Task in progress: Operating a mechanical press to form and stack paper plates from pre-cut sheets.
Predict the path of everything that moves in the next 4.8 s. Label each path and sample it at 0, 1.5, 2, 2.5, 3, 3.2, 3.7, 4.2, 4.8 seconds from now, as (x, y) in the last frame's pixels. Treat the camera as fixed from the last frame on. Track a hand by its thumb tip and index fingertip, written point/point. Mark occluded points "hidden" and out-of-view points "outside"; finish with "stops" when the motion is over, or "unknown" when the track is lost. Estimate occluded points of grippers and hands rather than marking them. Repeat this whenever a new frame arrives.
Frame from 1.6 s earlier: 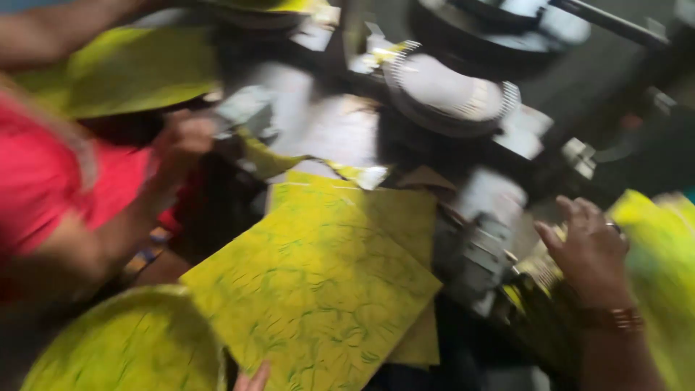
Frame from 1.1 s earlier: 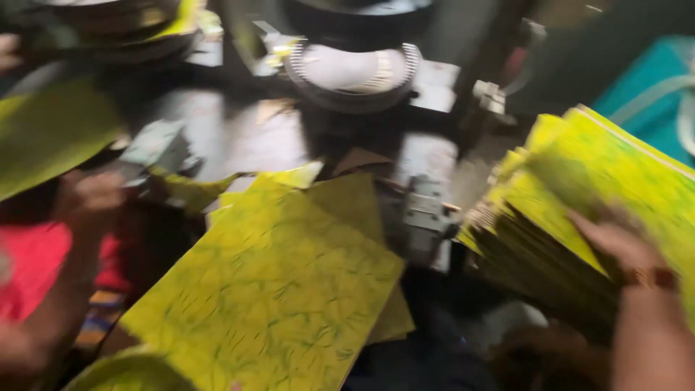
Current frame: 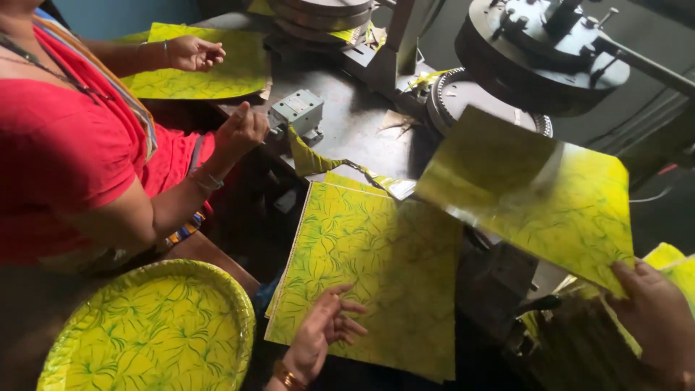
yellow patterned paper sheet / plate: (532, 195) (509, 126) (505, 123) (496, 167) stops
curved yellow paper trim scrap: (342, 166) (342, 166) (342, 166) (342, 166) (342, 166) (342, 166) (342, 166) (363, 180) (378, 176)
brown triangular paper scrap: (468, 198) (468, 198) (468, 198) (468, 198) (468, 198) (468, 198) (480, 204) (406, 169) (395, 163)
left hand: (330, 296)/(350, 286) (341, 315)/(352, 303) (337, 320)/(349, 307) (342, 318)/(353, 305) (386, 293)/(383, 275) (437, 240)/(430, 221) (455, 204)/(454, 207) (378, 172)/(379, 171) (369, 161)/(373, 159)
right hand: (601, 261)/(586, 256) (512, 171)/(504, 173) (494, 162)/(488, 162) (525, 210)/(500, 213) (487, 341)/(458, 311) (476, 343)/(454, 309) (477, 340)/(460, 301) (482, 345)/(461, 304) (492, 343)/(470, 316)

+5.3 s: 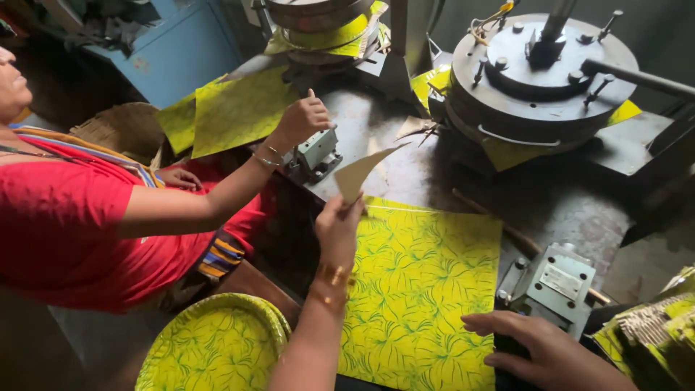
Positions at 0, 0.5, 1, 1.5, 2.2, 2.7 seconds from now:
curved yellow paper trim scrap: (356, 204) (362, 264) outside hidden hidden hidden
brown triangular paper scrap: (361, 172) (332, 224) outside hidden hidden hidden
left hand: (363, 202)/(362, 196) (348, 253)/(347, 237) outside (403, 385)/(410, 358) (373, 342)/(368, 316) (377, 326)/(378, 309)
right hand: (487, 362)/(463, 318) (493, 351)/(480, 314) outside/(493, 370) outside (543, 232)/(538, 221) (551, 231)/(548, 230)

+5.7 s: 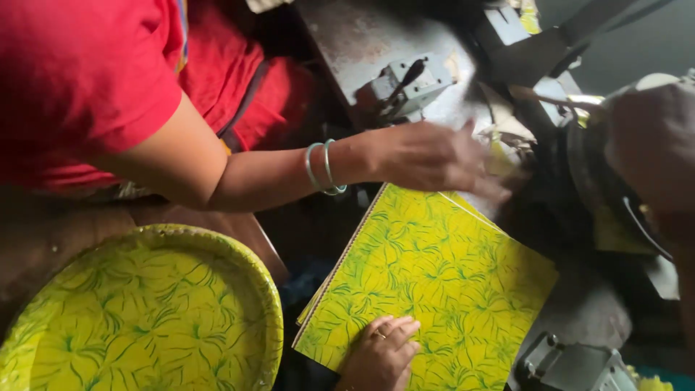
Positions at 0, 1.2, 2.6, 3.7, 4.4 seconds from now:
yellow patterned paper sheet: (434, 299) (434, 299) (421, 325) (412, 324) (412, 324)
thin wooden stick: hidden (571, 202) (577, 333) stops
left hand: (410, 364)/(415, 348) (396, 356)/(399, 350) (338, 325)/(336, 284) (378, 382)/(385, 346) (377, 379)/(386, 344)

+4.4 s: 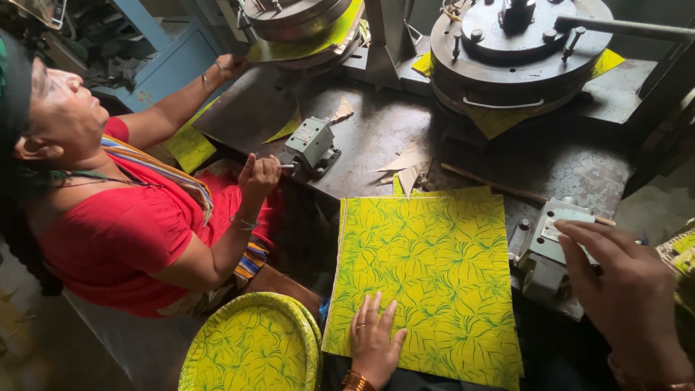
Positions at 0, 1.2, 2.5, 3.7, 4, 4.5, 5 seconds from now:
yellow patterned paper sheet / plate: (495, 122) (495, 122) (495, 122) (495, 122) (495, 122) (525, 82) (475, 193)
ring-shaped yellow paper trim scrap: hidden hidden (435, 62) (393, 161) (389, 154) stops
left hand: (403, 332)/(392, 303) (403, 332)/(392, 302) (490, 167)/(489, 166) (386, 173)/(379, 166) (493, 161)/(493, 138) (526, 116)/(530, 102) (385, 229)/(389, 210)
right hand: (561, 243)/(564, 229) (588, 238)/(594, 232) (582, 193)/(589, 179) (589, 186)/(590, 175) stops

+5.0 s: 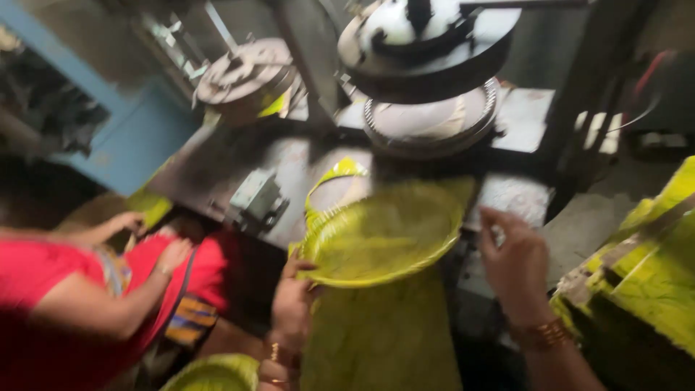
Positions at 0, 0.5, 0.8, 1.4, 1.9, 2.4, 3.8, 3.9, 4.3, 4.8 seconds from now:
yellow patterned paper sheet / plate: (380, 237) (295, 339) outside outside outside stops
yellow patterned paper sheet: (375, 337) (375, 337) (375, 337) (375, 337) (355, 345) (327, 306) (420, 127) (419, 125) (414, 130) (397, 132)
thin stack of yellow patterned sheets: hidden hidden hidden hidden (354, 346) (174, 334) (369, 306) (370, 305) (372, 306) (349, 313)
yellow triangular paper scrap: (460, 193) (393, 294) (345, 263) hidden hidden hidden hidden hidden hidden hidden
left hand: (307, 279)/(311, 259) outside/(186, 387) outside outside (277, 355)/(272, 347) (171, 384)/(181, 383) (305, 367)/(303, 368) (305, 367)/(304, 367) (305, 367)/(305, 365) (322, 276)/(311, 259)
right hand: (481, 224)/(482, 209) (398, 308)/(412, 255) (339, 279)/(335, 251) (419, 345)/(428, 321) outside/(470, 375) (454, 390)/(455, 383) (417, 167)/(419, 155) (415, 166)/(417, 154) (415, 184)/(420, 166) (433, 326)/(416, 308)

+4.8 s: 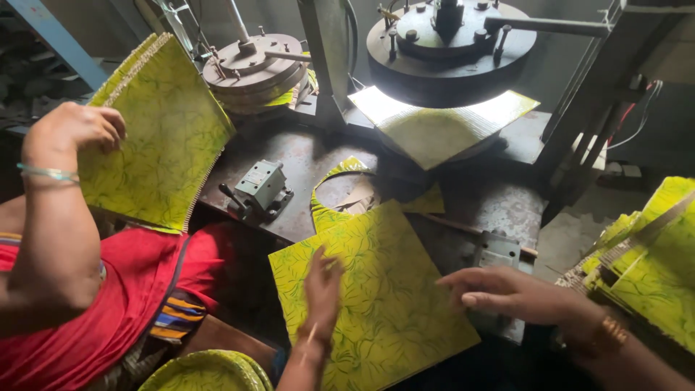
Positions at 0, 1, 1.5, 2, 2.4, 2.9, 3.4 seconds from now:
yellow patterned paper sheet: (440, 126) (458, 133) (441, 161) stops
thin stack of yellow patterned sheets: (371, 295) (371, 295) (371, 295) (370, 305) (367, 309) stops
left hand: (340, 264)/(327, 248) (424, 164)/(411, 154) (361, 242)/(351, 229) (301, 346)/(287, 333) (303, 349)/(287, 336) (300, 352)/(276, 342) (302, 353)/(278, 344)
right hand: (467, 304)/(442, 292) (463, 353)/(437, 335) (458, 366)/(436, 330) (453, 374)/(432, 331) (448, 371)/(427, 330) stops

